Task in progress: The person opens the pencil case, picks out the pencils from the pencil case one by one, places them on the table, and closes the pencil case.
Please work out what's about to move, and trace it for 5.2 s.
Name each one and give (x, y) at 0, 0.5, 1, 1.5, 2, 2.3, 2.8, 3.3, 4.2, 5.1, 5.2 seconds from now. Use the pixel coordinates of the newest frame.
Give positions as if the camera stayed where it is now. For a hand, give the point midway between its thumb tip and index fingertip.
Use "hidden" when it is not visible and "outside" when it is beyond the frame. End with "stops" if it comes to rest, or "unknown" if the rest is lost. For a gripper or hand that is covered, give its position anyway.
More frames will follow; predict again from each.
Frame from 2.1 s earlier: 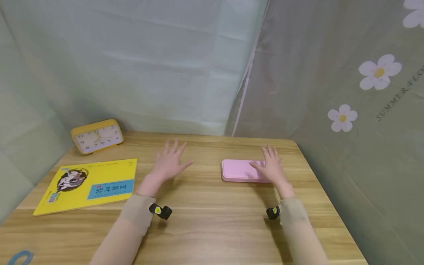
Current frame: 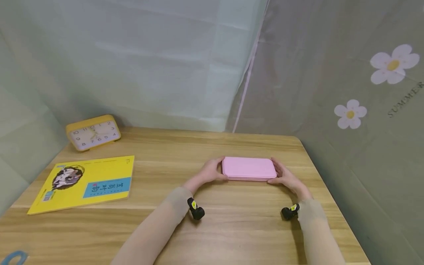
left hand: (220, 168) (220, 167) (220, 166) (221, 163) (224, 152) (221, 142) (216, 149) (215, 150) (225, 154) (227, 160) (227, 160)

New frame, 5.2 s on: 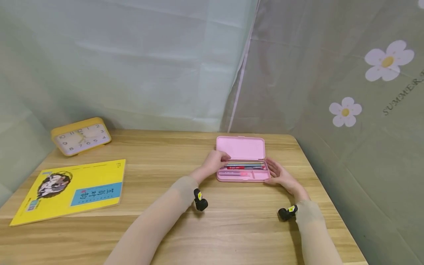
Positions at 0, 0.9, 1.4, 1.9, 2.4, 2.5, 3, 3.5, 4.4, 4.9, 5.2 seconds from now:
yellow striped pencil: hidden (243, 161) (242, 161) (229, 153) (195, 156) (191, 157) (184, 163) stops
left hand: (222, 161) (222, 161) (223, 160) (205, 154) (174, 157) (170, 157) (165, 160) (163, 163) (163, 162) (190, 157) (211, 159)

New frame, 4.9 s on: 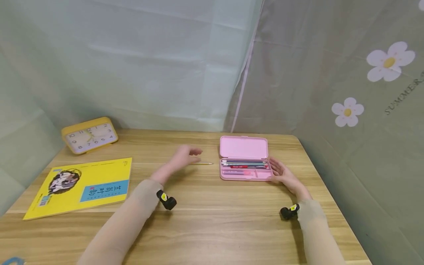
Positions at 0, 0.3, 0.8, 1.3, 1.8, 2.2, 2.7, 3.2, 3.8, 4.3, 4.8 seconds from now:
light blue striped pencil: hidden hidden hidden hidden hidden (246, 159) (240, 156) (214, 151) (191, 158) (189, 166) (188, 166)
left hand: (194, 155) (215, 158) (224, 162) (225, 163) (225, 163) (226, 161) (218, 156) (192, 152) (169, 160) (166, 164) (166, 165)

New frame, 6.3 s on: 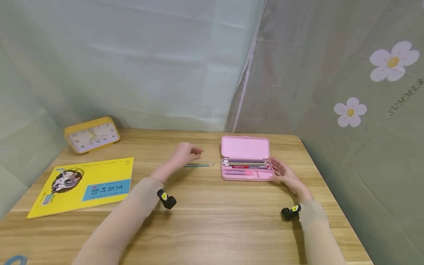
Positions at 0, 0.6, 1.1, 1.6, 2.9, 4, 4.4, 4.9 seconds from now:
yellow striped pencil: hidden hidden hidden hidden hidden (247, 161) (246, 159) (228, 147)
left hand: (194, 154) (220, 157) (225, 162) (225, 162) (226, 163) (227, 162) (224, 157) (206, 147)

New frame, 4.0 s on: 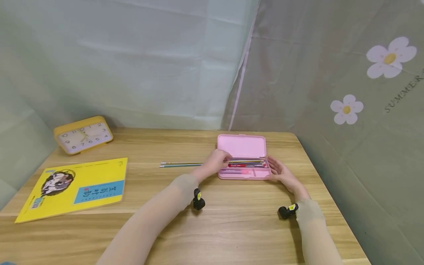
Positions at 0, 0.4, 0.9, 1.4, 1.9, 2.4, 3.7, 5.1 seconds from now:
yellow striped pencil: (243, 160) (242, 159) (222, 151) (189, 156) (178, 168) stops
left hand: (223, 161) (220, 157) (201, 147) (169, 152) (160, 163) (161, 167) (162, 167) (213, 154)

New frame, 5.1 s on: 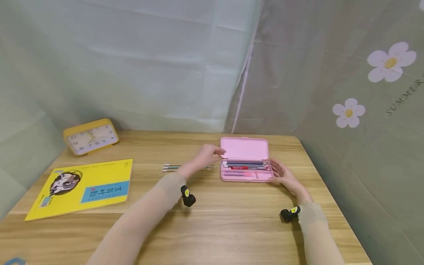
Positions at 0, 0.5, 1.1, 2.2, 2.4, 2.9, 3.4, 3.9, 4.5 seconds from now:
dark blue pencil: hidden hidden (246, 162) (246, 161) (246, 161) (246, 160) (243, 156) (227, 155) (187, 160)
left hand: (216, 156) (223, 158) (225, 162) (226, 163) (227, 162) (225, 160) (223, 154) (203, 153) (166, 160)

